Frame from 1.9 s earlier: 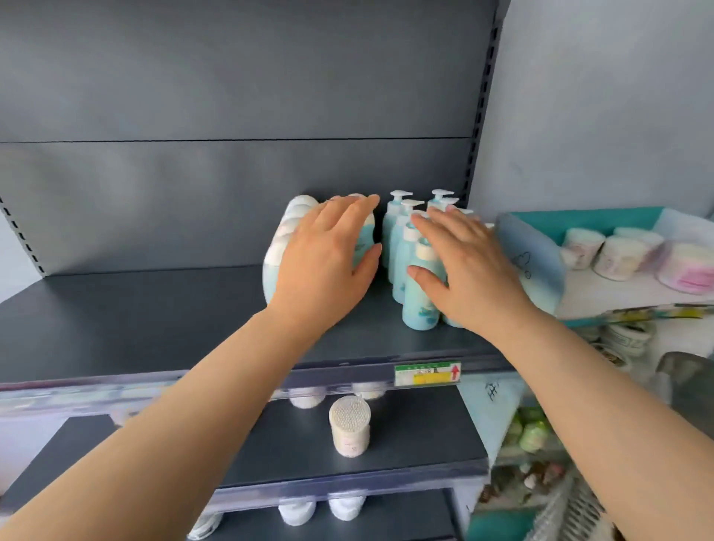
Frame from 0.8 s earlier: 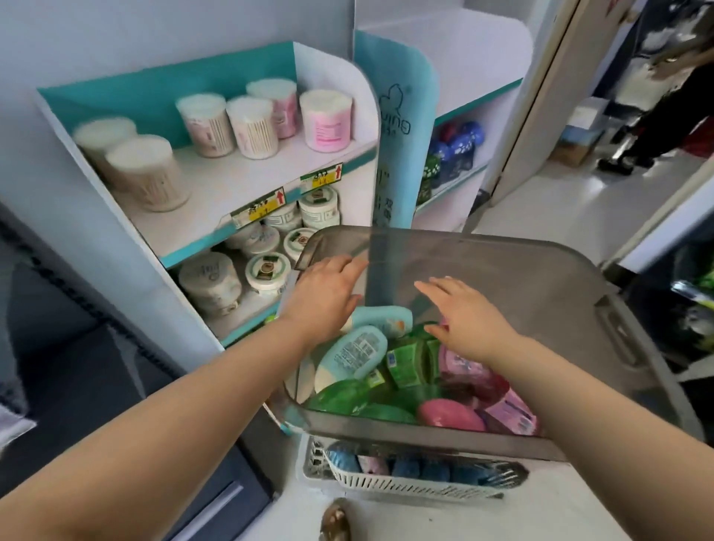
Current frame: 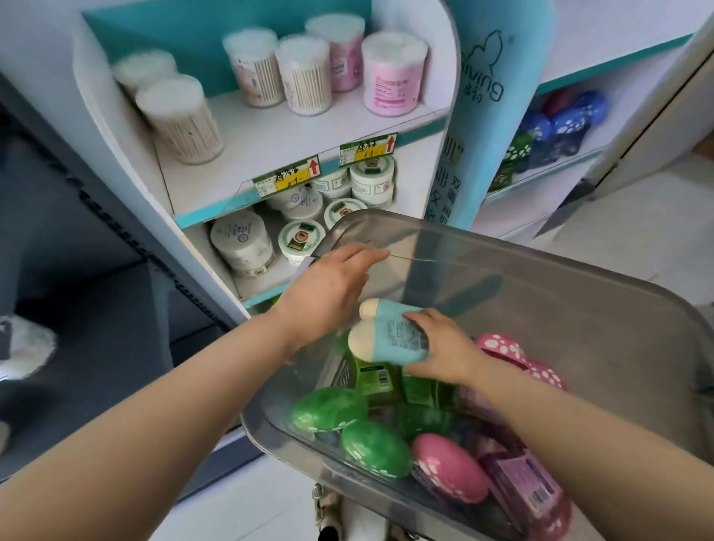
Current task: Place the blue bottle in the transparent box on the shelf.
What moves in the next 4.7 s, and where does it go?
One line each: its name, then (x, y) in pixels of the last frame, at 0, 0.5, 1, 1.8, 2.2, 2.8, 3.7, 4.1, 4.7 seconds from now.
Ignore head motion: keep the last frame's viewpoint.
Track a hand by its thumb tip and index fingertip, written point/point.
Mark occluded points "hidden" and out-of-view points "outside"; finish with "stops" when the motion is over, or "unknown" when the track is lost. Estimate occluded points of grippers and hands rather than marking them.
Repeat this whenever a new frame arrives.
blue bottle with cream cap: (388, 340) (392, 266) (374, 253) (287, 264) outside hidden outside outside outside
blue bottle with cream cap: (393, 311) (393, 311) (382, 315) (427, 258) (175, 295) hidden outside outside outside
left hand: (366, 275)/(383, 247) (398, 278)/(374, 231) (383, 269)/(355, 225) (320, 235)/(266, 178) outside unknown
right hand: (402, 369)/(404, 313) (412, 313)/(419, 297) (401, 330)/(400, 306) (418, 288)/(428, 230) (163, 323)/(165, 223) unknown

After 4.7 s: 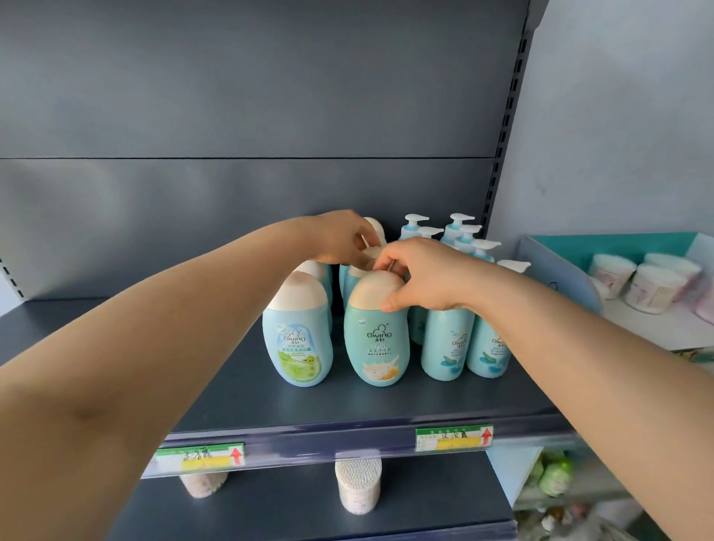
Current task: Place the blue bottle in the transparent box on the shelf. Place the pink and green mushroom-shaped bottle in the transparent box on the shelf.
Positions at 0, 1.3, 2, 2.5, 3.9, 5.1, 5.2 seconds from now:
blue bottle with cream cap: (358, 271) (375, 266) stops
blue bottle with cream cap: (377, 329) (387, 302) stops
left hand: (376, 266)/(380, 251) (664, 313)/(661, 256) outside outside outside outside outside
right hand: (378, 309)/(372, 274) (704, 339)/outside outside outside outside outside outside

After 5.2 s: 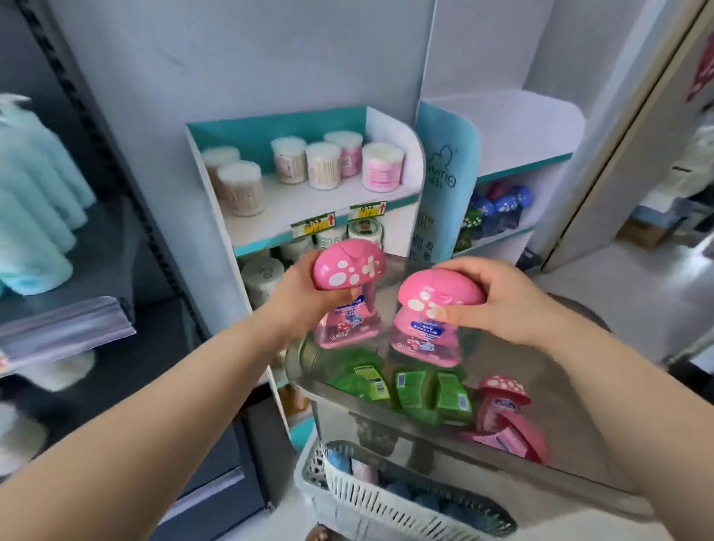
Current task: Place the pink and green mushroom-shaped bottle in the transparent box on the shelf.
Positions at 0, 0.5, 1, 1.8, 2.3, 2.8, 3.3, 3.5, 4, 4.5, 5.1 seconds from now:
pink mushroom-shaped bottle: (349, 292) (45, 374) outside outside outside outside outside outside outside outside hidden
pink mushroom-shaped bottle: (434, 316) (184, 343) hidden outside outside outside outside outside outside outside hidden
left hand: (359, 296)/(338, 257) (52, 373)/(10, 331) outside outside outside outside outside outside outside outside (89, 386)/(124, 305)
right hand: (432, 317)/(428, 274) (197, 322)/(196, 260) outside outside outside outside outside outside outside outside (195, 422)/(239, 328)

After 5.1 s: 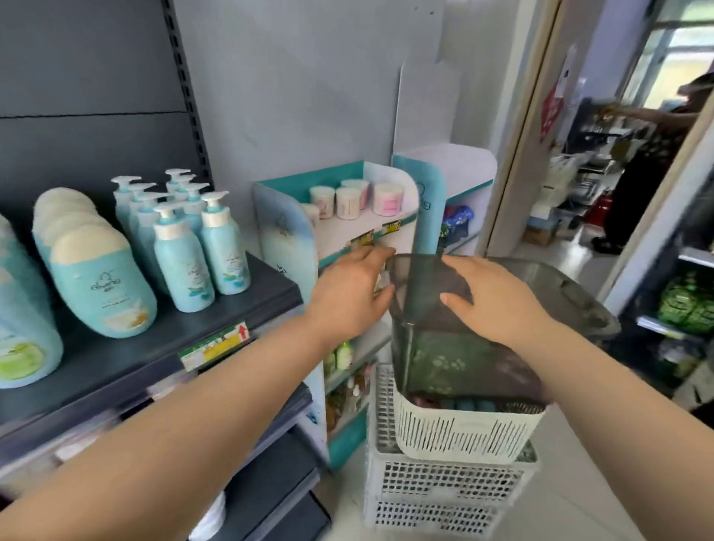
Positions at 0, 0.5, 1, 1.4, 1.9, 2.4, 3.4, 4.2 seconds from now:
pink mushroom-shaped bottle: hidden (521, 334) (521, 334) (522, 360) (502, 331) (463, 284) (458, 293) (450, 234)
pink mushroom-shaped bottle: hidden (507, 333) (507, 333) (507, 333) (507, 333) (507, 333) (509, 340) (496, 231)
left hand: (387, 285)/(388, 248) (452, 270)/(453, 246) (478, 292)/(477, 274) (472, 299)/(469, 283) (480, 312)/(476, 293) (468, 298)/(457, 285) (464, 299)/(451, 291) (458, 230)/(435, 219)
right hand: (441, 289)/(442, 249) (500, 287)/(502, 261) (521, 316)/(517, 292) (527, 351)/(515, 346) (500, 324)/(499, 320) (491, 303)/(488, 294) (494, 334)/(496, 322) (491, 232)/(489, 200)

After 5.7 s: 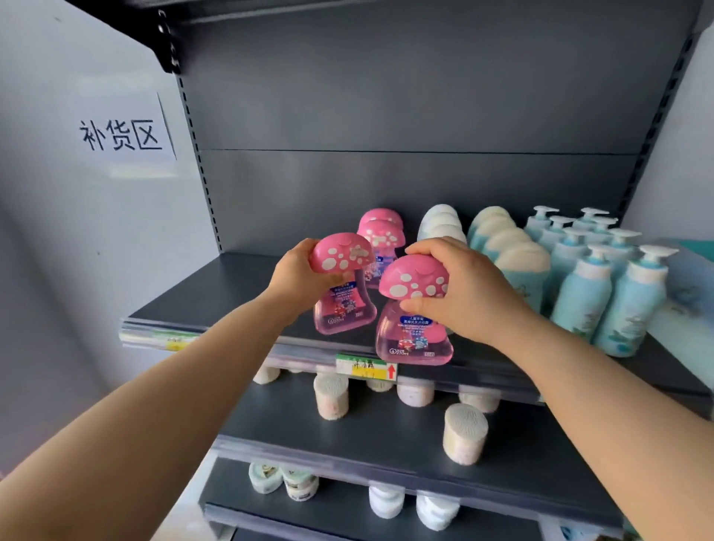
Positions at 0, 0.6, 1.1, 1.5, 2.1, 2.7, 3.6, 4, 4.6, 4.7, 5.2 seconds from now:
pink mushroom-shaped bottle: (343, 282) (367, 255) (373, 247) (378, 248) (378, 248) (375, 245) (384, 246) stops
pink mushroom-shaped bottle: (414, 309) (376, 290) (368, 285) (373, 288) (373, 288) (357, 278) (387, 277) stops
left hand: (351, 272)/(329, 246) (369, 269)/(365, 243) (364, 290)/(367, 269) (346, 222)/(347, 214) (365, 233)/(365, 220) (363, 255)/(370, 229) (626, 316)/(629, 262) outside outside outside outside
right hand: (397, 304)/(404, 251) (358, 284)/(369, 242) (352, 281)/(363, 239) (385, 222)/(381, 207) (383, 227)/(376, 207) (359, 248)/(364, 226) (668, 340)/(688, 274) outside outside outside outside

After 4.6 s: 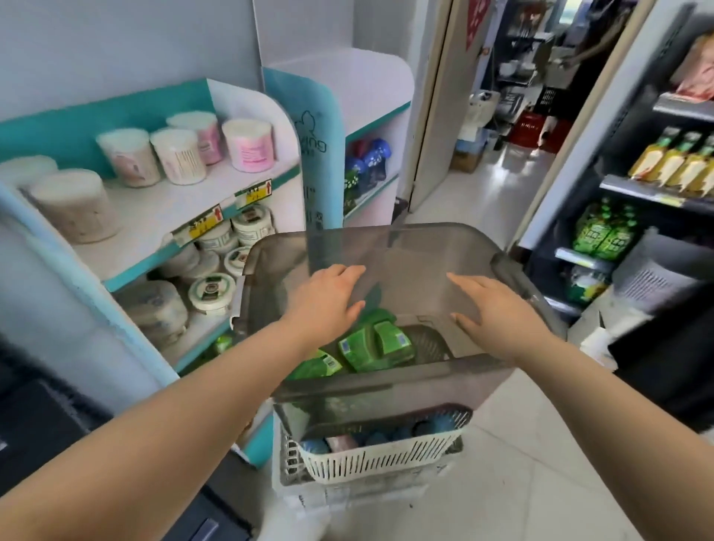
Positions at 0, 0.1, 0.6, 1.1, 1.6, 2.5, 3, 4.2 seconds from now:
pink mushroom-shaped bottle: hidden (444, 363) (444, 363) (436, 370) (376, 264) (348, 254) (350, 228) hidden
green mushroom-shaped bottle: (389, 337) (389, 337) (389, 337) (389, 337) (389, 337) (387, 331) (390, 253) hidden
left hand: (363, 297)/(363, 259) (375, 294)/(375, 260) (360, 296)/(357, 269) (346, 293)/(341, 267) (378, 302)/(362, 273) (339, 271)/(317, 244) (332, 234)/(315, 210) unknown
right hand: (451, 313)/(449, 269) (450, 314)/(447, 272) (431, 356)/(396, 323) (442, 392)/(396, 370) (359, 272)/(379, 256) (380, 344)/(388, 336) (381, 257)/(382, 247) unknown

